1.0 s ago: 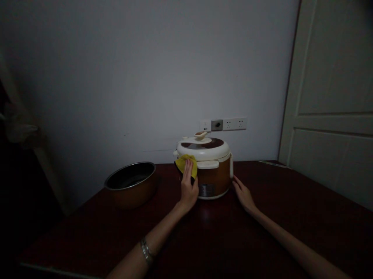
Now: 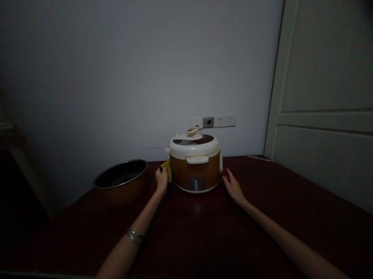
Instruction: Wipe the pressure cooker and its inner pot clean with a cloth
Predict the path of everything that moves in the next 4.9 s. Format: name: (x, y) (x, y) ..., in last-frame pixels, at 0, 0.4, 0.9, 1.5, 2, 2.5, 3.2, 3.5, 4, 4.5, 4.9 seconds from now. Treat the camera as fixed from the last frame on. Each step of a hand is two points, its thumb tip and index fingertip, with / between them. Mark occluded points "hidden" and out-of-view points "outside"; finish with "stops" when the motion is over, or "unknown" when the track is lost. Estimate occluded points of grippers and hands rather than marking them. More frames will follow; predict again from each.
yellow cloth: (167, 170) (172, 171) (227, 192) (226, 170) (220, 183) (200, 201) (180, 192) (181, 191) (181, 189) (194, 195) (221, 191)
left hand: (165, 166)/(168, 166) (165, 167)/(167, 167) (186, 170)/(188, 164) (160, 168)/(163, 166) (166, 168)/(171, 169) (165, 170)/(168, 169) (174, 184)/(175, 183) unknown
right hand: (223, 176)/(225, 168) (211, 187)/(209, 170) (232, 182)/(230, 182) (222, 163)/(220, 164) (220, 177)/(218, 182) (206, 195)/(201, 193) (208, 191)/(204, 192) (221, 193)/(219, 195) (221, 194)/(218, 197) (229, 193)/(227, 194) (228, 190)/(225, 186)

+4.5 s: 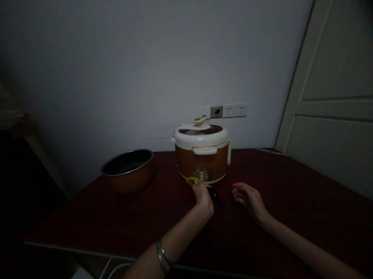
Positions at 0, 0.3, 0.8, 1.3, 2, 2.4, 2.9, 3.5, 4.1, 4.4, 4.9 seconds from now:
yellow cloth: (199, 185) (228, 182) (238, 190) (235, 167) (213, 184) (196, 176) (212, 168) (211, 175) (201, 177) (208, 166) (208, 168)
left hand: (200, 181)/(201, 180) (225, 182)/(223, 178) (211, 188)/(210, 187) (188, 179)/(184, 160) (186, 179)/(183, 163) (176, 164)/(177, 159) (191, 154)/(200, 146) (197, 152)/(208, 153) stops
right hand: (237, 185)/(234, 186) (236, 182)/(232, 178) (245, 189)/(241, 189) (233, 167)/(232, 167) (206, 187)/(207, 186) (200, 188)/(193, 176) (210, 185)/(202, 173) (213, 185)/(203, 184) (204, 185)/(196, 184) (211, 172)/(203, 171) (213, 175)/(204, 173)

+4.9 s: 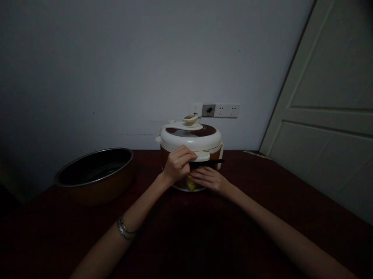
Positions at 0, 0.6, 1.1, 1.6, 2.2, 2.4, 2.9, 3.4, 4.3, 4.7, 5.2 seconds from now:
yellow cloth: (197, 176) (218, 171) (223, 164) (222, 166) (221, 173) (222, 177) (238, 211) (141, 157) (160, 160) (168, 151) (185, 180)
left hand: (186, 159)/(199, 161) (186, 159)/(198, 161) (186, 159)/(198, 161) (186, 159)/(198, 161) (187, 159)/(199, 161) (186, 159)/(201, 152) (226, 208)/(220, 179) (147, 158)/(147, 157) (176, 173)/(166, 160) (185, 178)/(176, 158) (185, 208)/(189, 189)
right hand: (202, 183)/(192, 181) (219, 170)/(218, 165) (225, 162)/(225, 159) (225, 164)/(225, 161) (223, 171)/(223, 169) (222, 175)/(224, 174) (226, 199)/(222, 196) (235, 187)/(233, 185) (230, 195)/(228, 192) stops

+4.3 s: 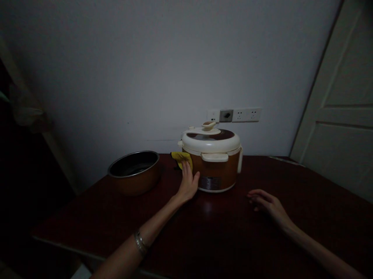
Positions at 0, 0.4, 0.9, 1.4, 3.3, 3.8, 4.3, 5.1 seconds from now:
yellow cloth: (182, 160) (191, 152) (206, 179) (244, 154) (177, 146) (181, 149) (186, 152) (222, 182)
left hand: (197, 172)/(188, 161) (205, 177)/(196, 159) (206, 205)/(209, 188) (245, 176)/(245, 162) (186, 153)/(181, 148) unknown
right hand: (251, 197)/(250, 195) (251, 198)/(250, 195) (252, 198)/(251, 195) (256, 197)/(254, 194) (257, 197)/(256, 194) (257, 198)/(255, 194) (257, 198)/(255, 195) (233, 183)/(234, 179)

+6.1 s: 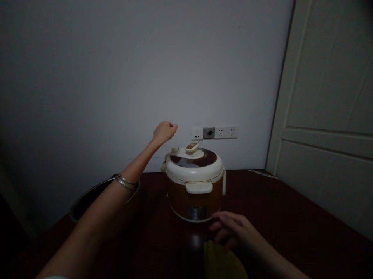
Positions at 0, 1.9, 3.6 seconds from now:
brown and white pressure cooker: (195, 182) (195, 173) (193, 174)

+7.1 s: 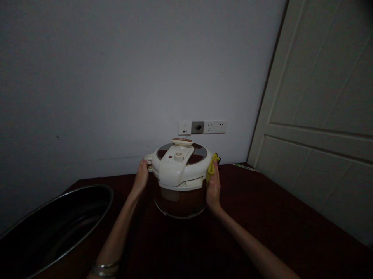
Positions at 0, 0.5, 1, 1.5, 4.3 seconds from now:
yellow cloth: (213, 167) (208, 185) (205, 202) (213, 175) (211, 187)
right hand: (212, 177)/(214, 162) (212, 168)/(205, 171) (205, 201)/(211, 190) (213, 181)/(216, 169) (213, 182)/(204, 181)

